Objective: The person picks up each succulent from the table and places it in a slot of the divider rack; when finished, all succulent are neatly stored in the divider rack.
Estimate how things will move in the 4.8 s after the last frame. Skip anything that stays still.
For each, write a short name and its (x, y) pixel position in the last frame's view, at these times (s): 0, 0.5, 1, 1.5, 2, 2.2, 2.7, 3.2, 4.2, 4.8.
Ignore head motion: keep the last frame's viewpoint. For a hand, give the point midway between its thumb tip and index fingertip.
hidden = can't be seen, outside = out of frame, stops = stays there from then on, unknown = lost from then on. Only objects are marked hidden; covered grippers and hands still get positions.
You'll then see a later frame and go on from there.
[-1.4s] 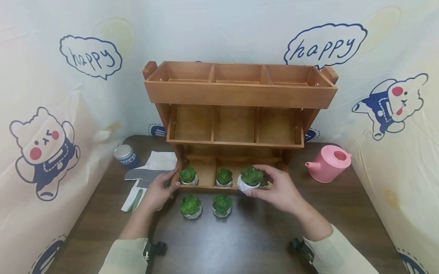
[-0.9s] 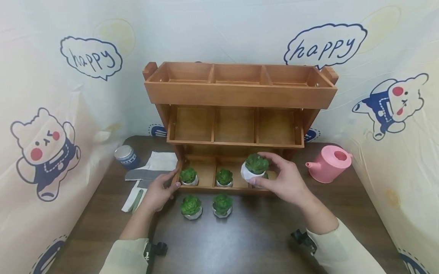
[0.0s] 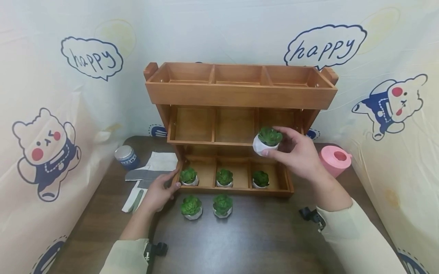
green succulent in white pot: (267, 141) (271, 132) stops
right hand: (263, 140) (267, 130) (266, 128) (264, 129) (268, 129) (267, 128) (268, 130) (272, 135) (259, 159) (245, 173)

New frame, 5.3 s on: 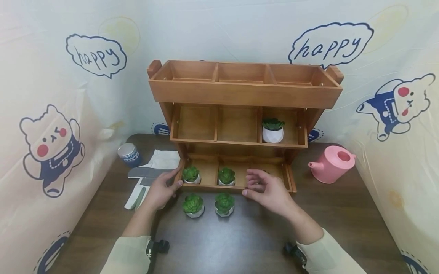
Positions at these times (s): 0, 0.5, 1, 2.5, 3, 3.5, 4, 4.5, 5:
green succulent in white pot: (224, 205) (224, 205) (224, 205) (224, 205) (224, 202) (222, 197) (222, 189) (222, 180) (224, 169)
right hand: (238, 183) (231, 191) (225, 200) (214, 206) (214, 202) (213, 197) (214, 188) (214, 178) (216, 168)

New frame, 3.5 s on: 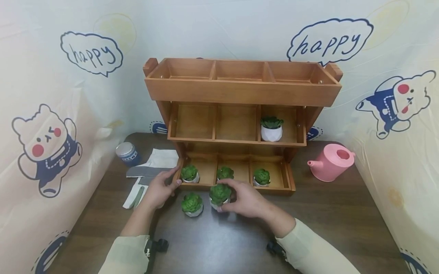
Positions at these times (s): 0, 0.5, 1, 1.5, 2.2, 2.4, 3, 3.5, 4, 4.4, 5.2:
green succulent in white pot: (221, 196) (220, 188) (220, 179) (222, 168) (223, 155) (223, 149) (223, 134) (225, 128) stops
right hand: (211, 196) (212, 188) (213, 177) (214, 167) (215, 153) (216, 148) (216, 132) (218, 125) (219, 122) (220, 122) (224, 126)

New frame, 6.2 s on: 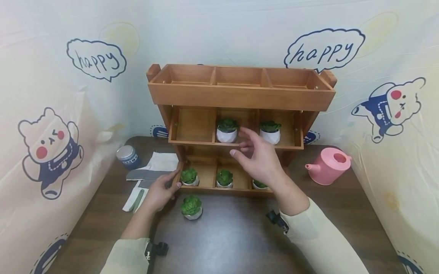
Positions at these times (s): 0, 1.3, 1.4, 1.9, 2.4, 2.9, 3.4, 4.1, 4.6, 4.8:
right hand: (229, 141) (217, 160) (216, 162) (210, 172) (202, 181) (196, 190) (190, 199) (184, 207) stops

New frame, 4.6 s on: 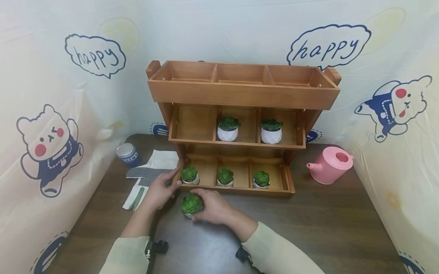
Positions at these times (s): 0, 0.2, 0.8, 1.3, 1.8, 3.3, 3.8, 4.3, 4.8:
green succulent in white pot: (192, 205) (192, 205) (195, 202) (192, 198) (190, 191) (180, 160) (181, 146) (179, 134) (184, 127)
right hand: (184, 206) (185, 205) (186, 201) (185, 196) (183, 188) (174, 157) (175, 143) (175, 130) (178, 121)

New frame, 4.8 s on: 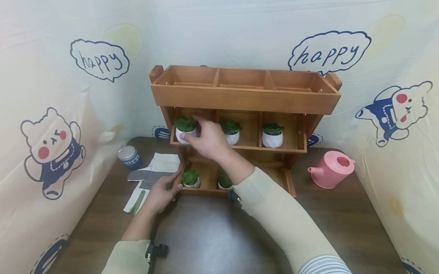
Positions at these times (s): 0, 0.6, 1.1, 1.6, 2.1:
right hand: (180, 125) (180, 124) (183, 126) (188, 133) (196, 147)

